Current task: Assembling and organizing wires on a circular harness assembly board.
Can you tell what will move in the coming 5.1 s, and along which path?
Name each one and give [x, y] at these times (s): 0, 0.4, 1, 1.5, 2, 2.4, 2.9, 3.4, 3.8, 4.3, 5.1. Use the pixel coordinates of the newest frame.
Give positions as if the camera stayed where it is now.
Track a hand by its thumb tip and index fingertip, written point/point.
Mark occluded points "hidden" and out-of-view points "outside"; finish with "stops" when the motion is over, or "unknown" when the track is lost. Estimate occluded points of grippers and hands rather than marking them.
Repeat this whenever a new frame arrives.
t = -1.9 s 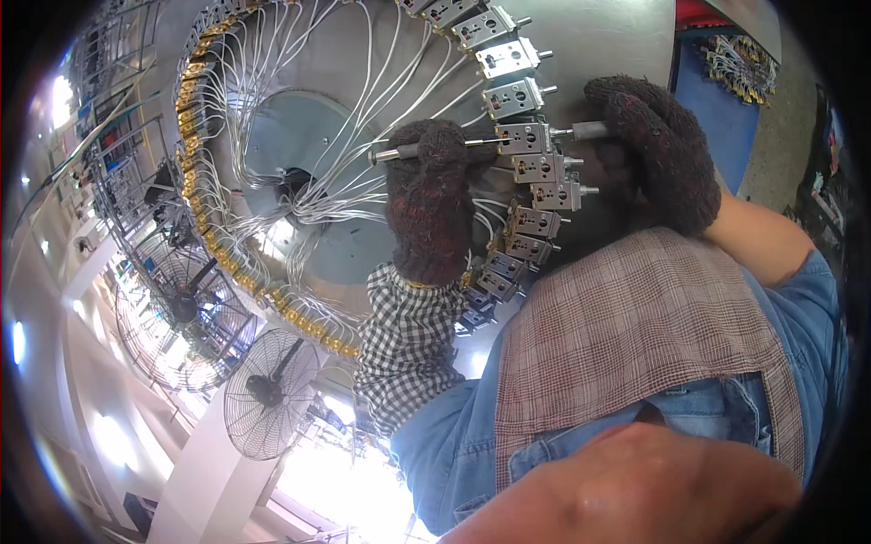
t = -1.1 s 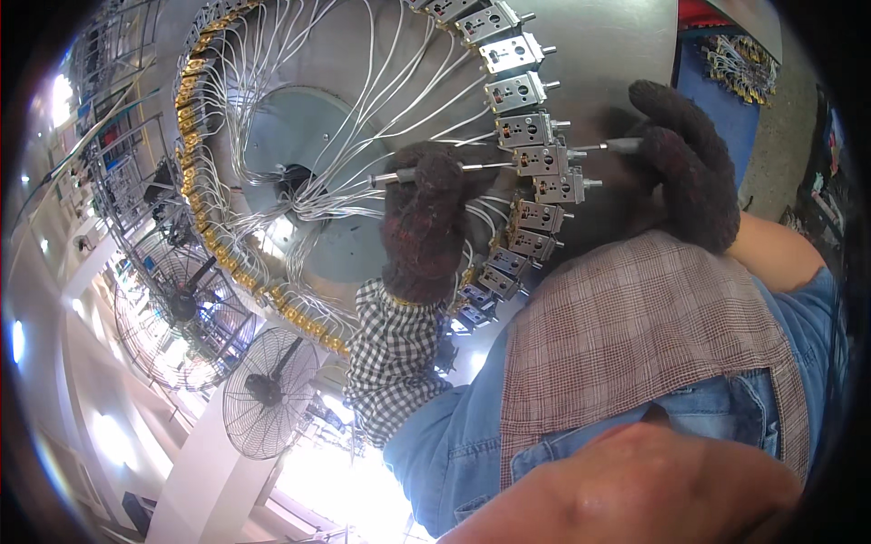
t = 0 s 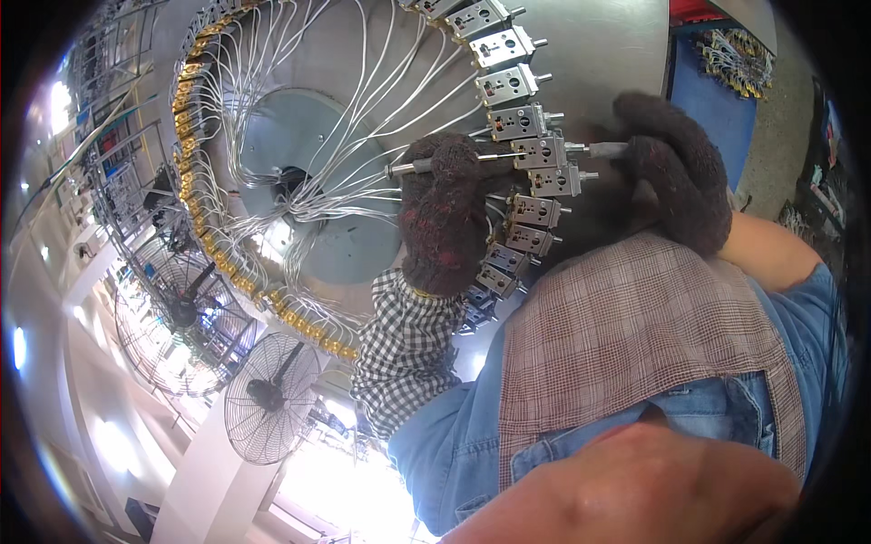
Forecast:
slim screwdriver with silver end cap: [438, 163] [436, 166] [443, 166] [437, 160] [433, 159] [435, 158] [437, 157] [434, 157] [432, 162] [429, 160] [337, 294]
gray-handled screwdriver: [610, 150] [609, 152] [611, 154] [608, 150] [606, 146] [607, 148] [606, 145] [607, 141] [608, 145] [586, 207] hidden
left hand: [473, 165]/[468, 144] [479, 168]/[473, 147] [489, 170]/[482, 152] [477, 162]/[474, 145] [479, 162]/[472, 141] [481, 162]/[474, 142] [486, 159]/[474, 136] [458, 153]/[473, 139] [483, 164]/[477, 141] [441, 145]/[466, 135] [354, 287]/[348, 270]
right hand: [645, 145]/[631, 95] [647, 150]/[627, 99] [631, 171]/[634, 120] [647, 147]/[628, 103] [644, 154]/[626, 91] [639, 162]/[628, 106] [629, 159]/[625, 119] [635, 158]/[623, 96] [643, 145]/[624, 99] [621, 213]/[596, 167] [555, 232]/[523, 177]

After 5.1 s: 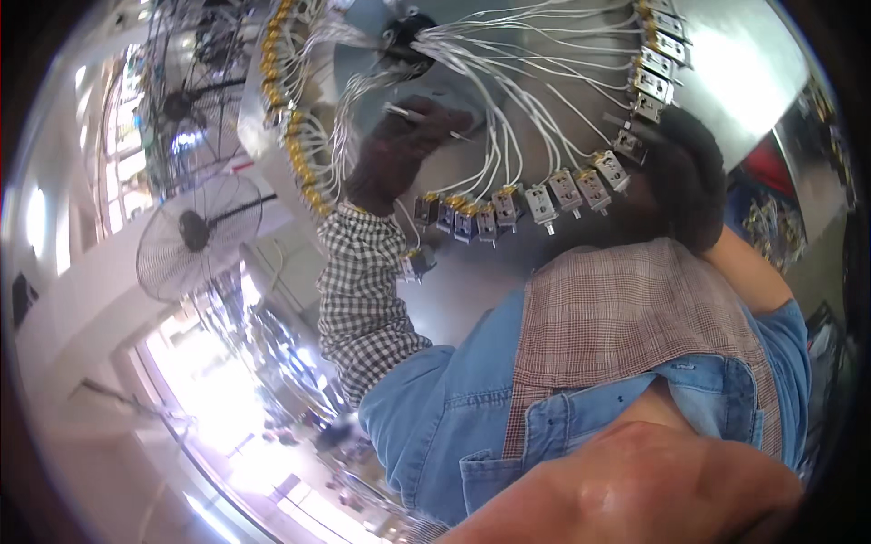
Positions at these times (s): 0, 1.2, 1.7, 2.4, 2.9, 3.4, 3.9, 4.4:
slim screwdriver with silver end cap: [422, 120] [498, 139] [498, 88] [546, 49] [551, 41] [547, 47] [550, 52] [550, 55]
gray-handled screwdriver: hidden hidden hidden [632, 14] [692, 56] [679, 63] [679, 63] [675, 55]
left hand: [444, 124]/[447, 109] [519, 143]/[521, 129] [505, 81]/[509, 73] [584, 51]/[582, 41] [565, 28]/[583, 34] [553, 34]/[566, 39] [549, 41]/[563, 45] [561, 47]/[569, 47]
right hand: [648, 185]/[647, 138] [644, 7]/outside [645, 7]/outside [660, 14]/[644, 3] [722, 62]/[704, 47] [709, 57]/[691, 44] [706, 54]/[689, 44] [701, 48]/[682, 29]

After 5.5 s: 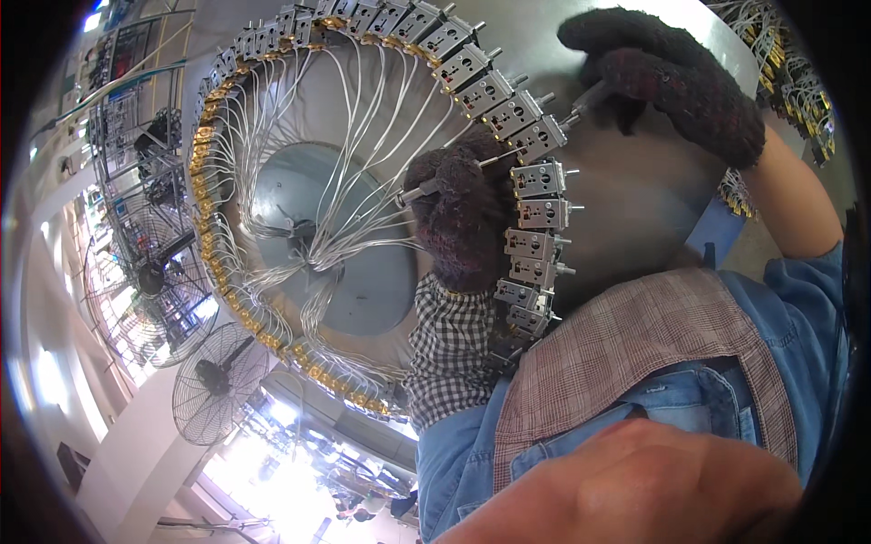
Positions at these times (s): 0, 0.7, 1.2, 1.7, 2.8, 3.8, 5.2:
slim screwdriver with silver end cap: [444, 181] [448, 181] [441, 180] [443, 180] [445, 180] [436, 214] [435, 198]
gray-handled screwdriver: [592, 97] [590, 100] [591, 99] [593, 97] [590, 100] [616, 168] [597, 171]
left hand: [452, 169]/[465, 154] [455, 169]/[463, 147] [456, 164]/[461, 150] [452, 172]/[455, 153] [451, 176]/[458, 149] [456, 210]/[459, 178] [448, 191]/[452, 168]
right hand: [608, 62]/[578, 54] [604, 55]/[579, 53] [608, 70]/[587, 55] [610, 59]/[584, 53] [596, 49]/[585, 64] [650, 155]/[625, 115] [634, 171]/[609, 136]

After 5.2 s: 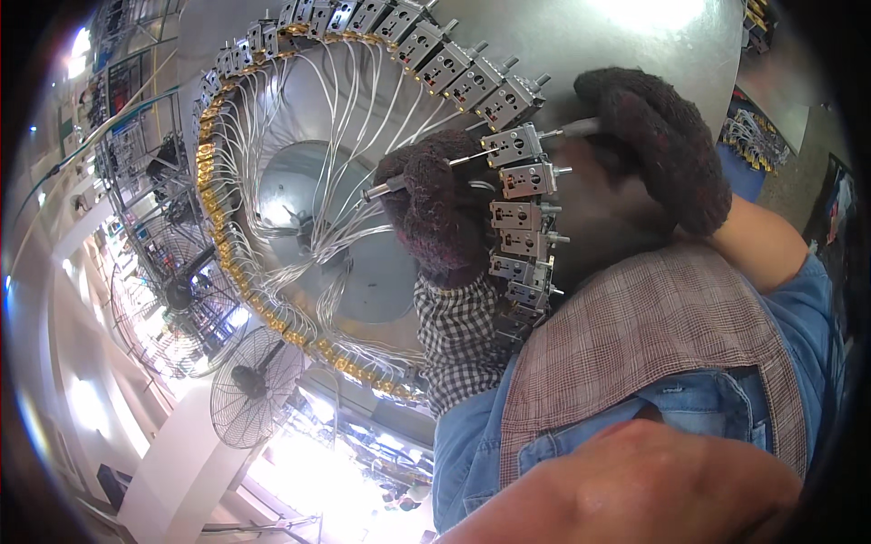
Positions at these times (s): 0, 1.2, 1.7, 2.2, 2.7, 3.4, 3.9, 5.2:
slim screwdriver with silver end cap: [414, 178] [413, 176] [412, 174] [411, 175] [411, 175] [410, 175] [412, 211] [422, 199]
gray-handled screwdriver: [581, 128] [579, 124] [576, 126] [579, 126] [580, 125] [578, 126] [610, 152] [586, 163]
left hand: [424, 169]/[428, 146] [423, 165]/[433, 145] [430, 160]/[433, 142] [418, 162]/[436, 145] [419, 163]/[435, 147] [426, 165]/[436, 148] [415, 197]/[442, 184] [427, 190]/[452, 163]
right hand: [619, 122]/[590, 90] [619, 118]/[587, 77] [615, 106]/[584, 94] [616, 90]/[581, 81] [616, 100]/[583, 80] [610, 98]/[578, 73] [649, 135]/[618, 101] [626, 152]/[594, 129]

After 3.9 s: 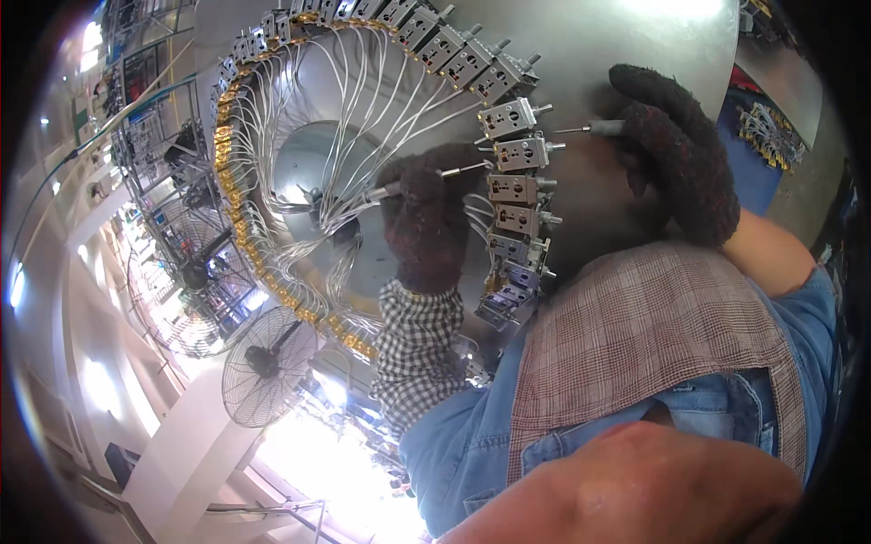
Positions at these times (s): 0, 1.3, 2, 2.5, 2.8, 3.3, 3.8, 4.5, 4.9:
slim screwdriver with silver end cap: [414, 182] [424, 172] [425, 168] [422, 165] [425, 165] [425, 168] [413, 210] [429, 194] [429, 194]
gray-handled screwdriver: [607, 128] [583, 139] [582, 137] [583, 139] [584, 140] [584, 140] [601, 169] [583, 174] [583, 173]
left hand: [416, 169]/[443, 158] [427, 162]/[453, 138] [431, 155]/[446, 138] [426, 154]/[437, 138] [443, 154]/[444, 139] [431, 153]/[452, 136] [427, 198]/[440, 176] [434, 180]/[468, 159] [437, 182]/[468, 160]
right hand: [644, 109]/[616, 79] [621, 127]/[592, 106] [619, 121]/[589, 113] [624, 120]/[594, 100] [622, 115]/[592, 110] [622, 123]/[595, 92] [641, 162]/[617, 122] [618, 171]/[599, 131] [624, 174]/[604, 130]

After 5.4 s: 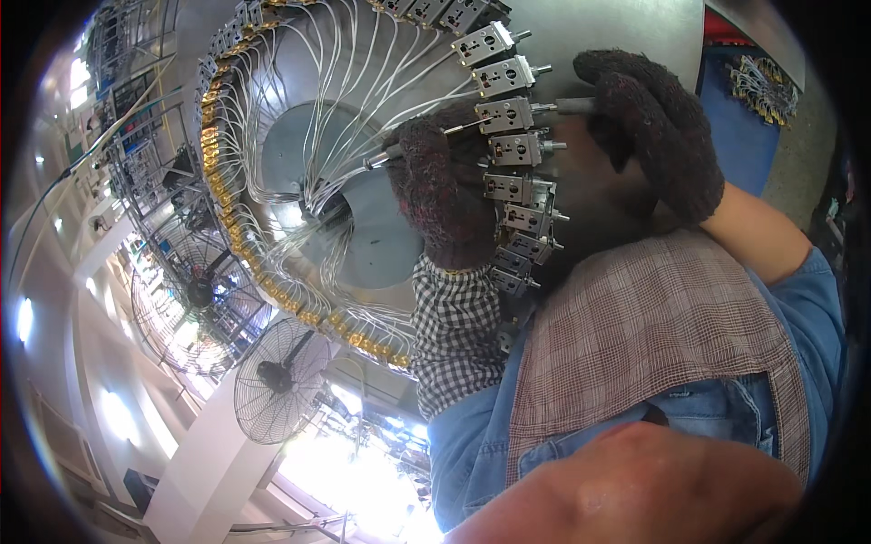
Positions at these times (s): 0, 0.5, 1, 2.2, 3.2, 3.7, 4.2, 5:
slim screwdriver with silver end cap: [412, 146] [410, 146] [411, 136] [417, 115] [415, 115] [415, 109] [416, 107] [414, 116]
gray-handled screwdriver: [576, 105] [574, 102] [575, 105] [588, 89] [579, 97] stops
left hand: [412, 132]/[445, 110] [417, 133]/[435, 113] [441, 124]/[438, 116] [422, 108]/[433, 94] [425, 105]/[441, 92] [423, 103]/[440, 87] [435, 109]/[437, 85] [428, 108]/[443, 97]
right hand: [611, 76]/[582, 50] [611, 71]/[578, 63] [612, 71]/[580, 59] [609, 72]/[583, 55] [611, 93]/[589, 47] [604, 79]/[575, 69] [606, 76]/[574, 65] [607, 90]/[581, 64]

